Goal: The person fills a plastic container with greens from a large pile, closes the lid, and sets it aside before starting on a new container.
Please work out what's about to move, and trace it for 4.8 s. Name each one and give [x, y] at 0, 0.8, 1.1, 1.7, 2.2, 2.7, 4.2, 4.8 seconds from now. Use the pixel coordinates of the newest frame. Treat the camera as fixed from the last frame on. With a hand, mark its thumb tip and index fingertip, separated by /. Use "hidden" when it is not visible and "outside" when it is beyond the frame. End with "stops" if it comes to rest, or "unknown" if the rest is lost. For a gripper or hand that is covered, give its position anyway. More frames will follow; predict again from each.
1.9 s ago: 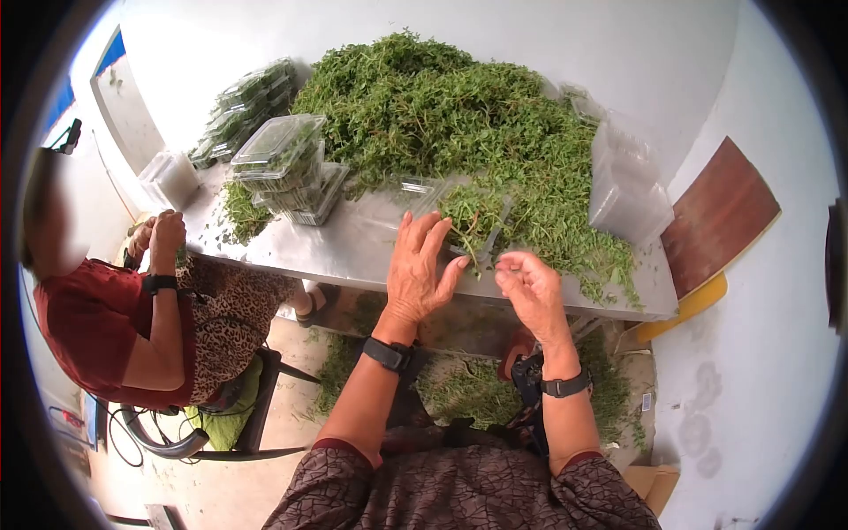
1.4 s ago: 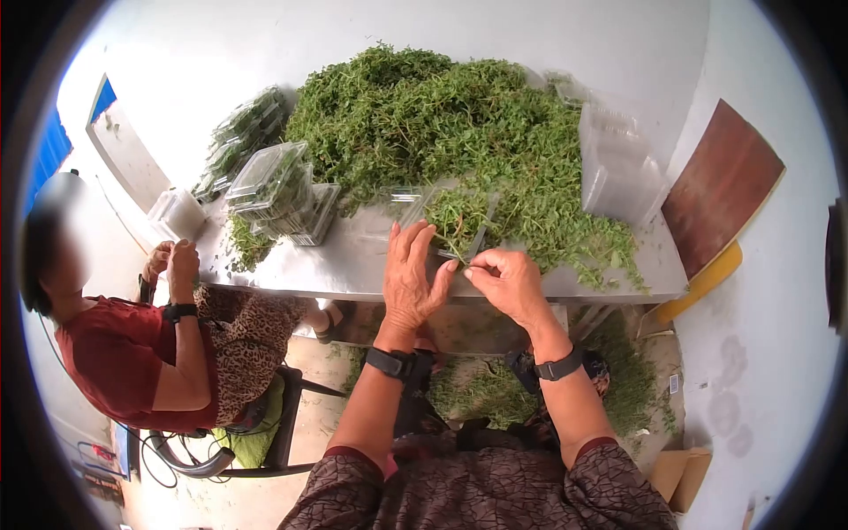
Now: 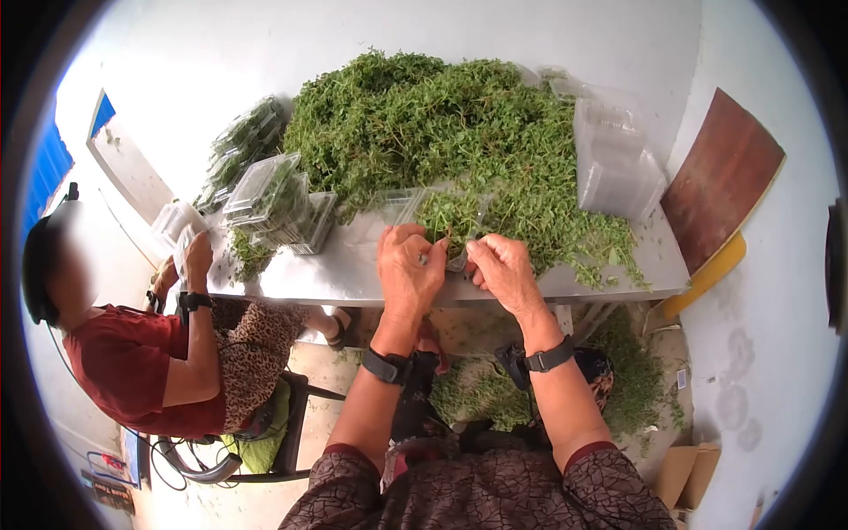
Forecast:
left hand: [442, 246]/[430, 248] [465, 245]/[458, 244] [447, 238]/[448, 231] [474, 232]/[469, 233] [424, 202]/[451, 204] [451, 239]/[450, 238] [420, 253]/[426, 231] [433, 247]/[428, 237]
right hand: [468, 242]/[468, 263] [467, 237]/[471, 254] [462, 243]/[468, 264] [465, 245]/[467, 263] [464, 246]/[465, 264] [462, 246]/[465, 264] [465, 241]/[467, 258] [478, 229]/[479, 237]

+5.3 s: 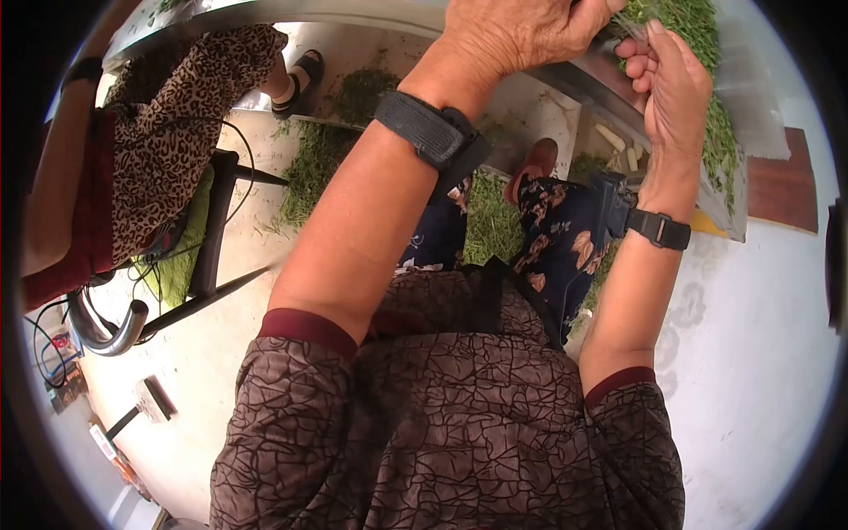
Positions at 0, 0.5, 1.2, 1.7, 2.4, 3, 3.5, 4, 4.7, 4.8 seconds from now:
left hand: outside outside outside [601, 0]/outside [596, 4]/outside outside outside outside outside outside
right hand: [651, 26]/[636, 30] [643, 19]/[627, 25] [646, 17]/[624, 30] [654, 17]/[629, 33] [644, 23]/[622, 42] [650, 24]/[631, 47] [648, 27]/[632, 54] [653, 47]/[637, 70] [592, 130]/[584, 136] [530, 174]/[527, 180]

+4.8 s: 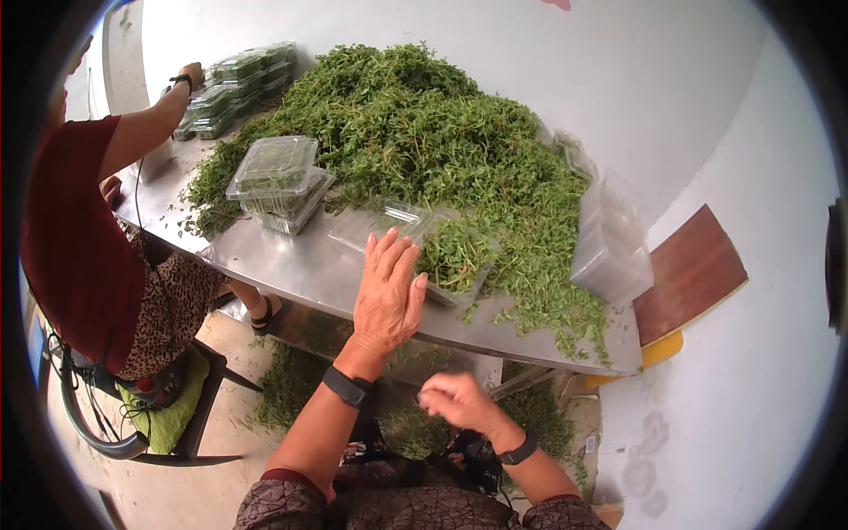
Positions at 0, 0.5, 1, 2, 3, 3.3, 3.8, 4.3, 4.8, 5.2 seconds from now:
left hand: [420, 277]/[416, 247] [421, 279]/[417, 250] [416, 277]/[408, 251] [408, 281]/[400, 254] [413, 269]/[411, 246] stops
right hand: [419, 397]/[420, 400] [398, 470]/[397, 471] [388, 481]/[389, 480] [402, 467]/[401, 467] [466, 395]/[461, 396] [460, 405]/[457, 403] [454, 404]/[450, 404] [451, 406]/[444, 405] [463, 406]/[458, 402] [468, 404]/[465, 401]

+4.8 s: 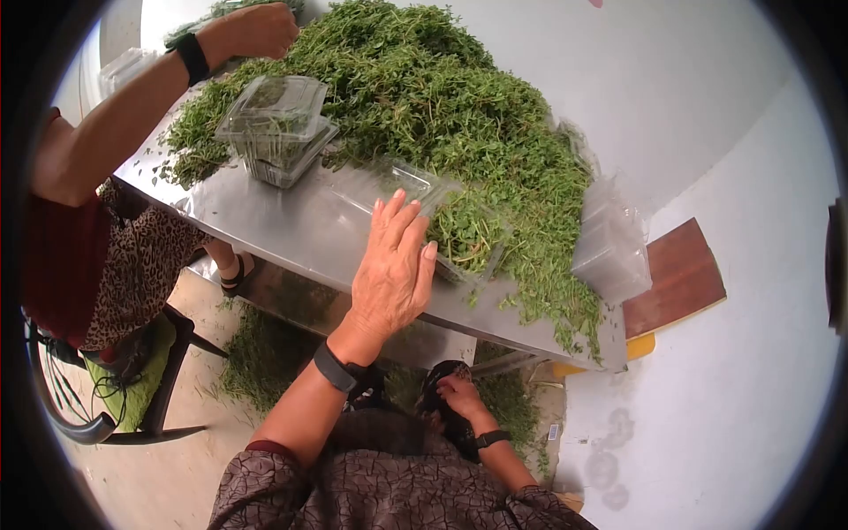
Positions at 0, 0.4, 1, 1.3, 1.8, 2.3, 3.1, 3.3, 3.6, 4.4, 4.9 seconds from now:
long-stemmed sprig of greens: hidden hidden hidden hidden hidden [554, 229] [529, 199] [509, 208] [470, 238] stops
left hand: [428, 246]/[424, 220] [427, 247]/[429, 222] [430, 250]/[428, 225] [429, 249]/[430, 228] [430, 253]/[430, 226] [429, 255]/[430, 228] [423, 251]/[423, 223] [420, 249]/[421, 221] [419, 244]/[419, 222] [427, 275]/[447, 242] [432, 275]/[450, 246]
right hand: [442, 387]/[437, 382] [451, 387]/[446, 382] [517, 369]/[507, 360] [562, 247]/[562, 231] [560, 235]/[559, 230] [538, 214]/[546, 205] [540, 183]/[535, 182] [522, 177]/[515, 178] [509, 216]/[510, 206] [482, 263]/[465, 237] [493, 300]/[489, 266]

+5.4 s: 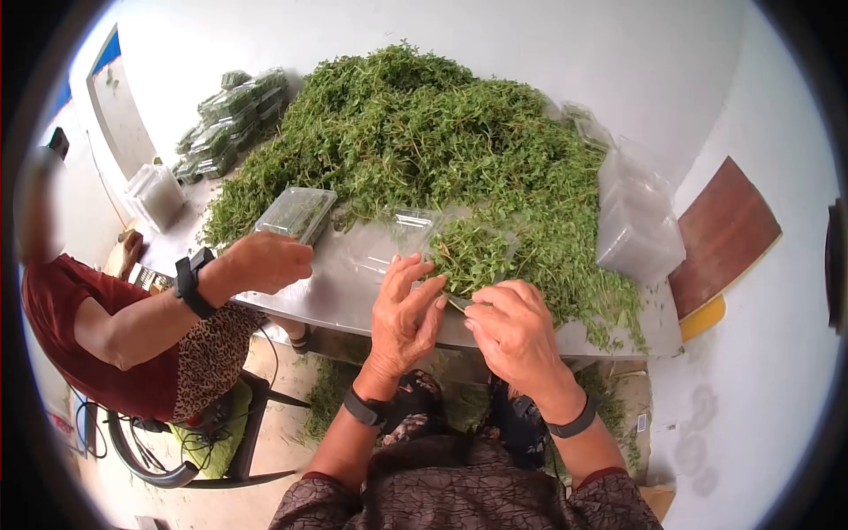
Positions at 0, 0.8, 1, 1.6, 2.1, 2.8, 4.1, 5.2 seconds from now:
leafy sprig of greens: hidden hidden hidden hidden hidden [512, 179] [474, 254] hidden
left hand: [440, 300]/[444, 279] [459, 296]/[463, 262] [462, 293]/[464, 276] [452, 282]/[458, 260] [431, 278]/[429, 246] [432, 280]/[430, 246] [463, 289]/[452, 246] [449, 284]/[442, 253]
right hand: [475, 326]/[474, 311] [482, 309]/[482, 297] [489, 299]/[486, 287] [488, 300]/[487, 291] [526, 209]/[524, 181] [543, 181]/[537, 173] [495, 290]/[489, 276] [494, 258]/[488, 243]

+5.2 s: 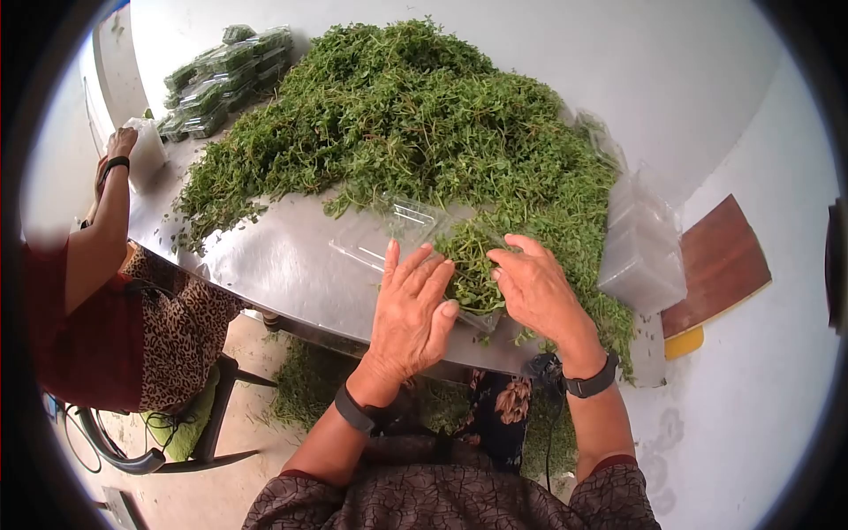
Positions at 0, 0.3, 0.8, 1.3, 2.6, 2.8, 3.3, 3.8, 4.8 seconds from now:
clear plastic clamshell container: [448, 262] [448, 262] [448, 262] [448, 262] [433, 258] [435, 262] [447, 280] [459, 257] [471, 273]
left hand: [453, 299]/[447, 261] [395, 290]/[415, 247] [418, 292]/[435, 263] [450, 309]/[451, 276] [335, 273]/[349, 251] [325, 275]/[337, 264] [383, 331]/[410, 317] [488, 351]/[529, 331] [462, 280]/[452, 241]
right hand: [500, 273]/[496, 254] [521, 281]/[517, 250] [502, 330]/[498, 304] [516, 303]/[520, 272] [503, 315]/[506, 283] [515, 320]/[517, 289] [498, 343]/[500, 313] [490, 352]/[507, 308] [508, 330]/[529, 301]

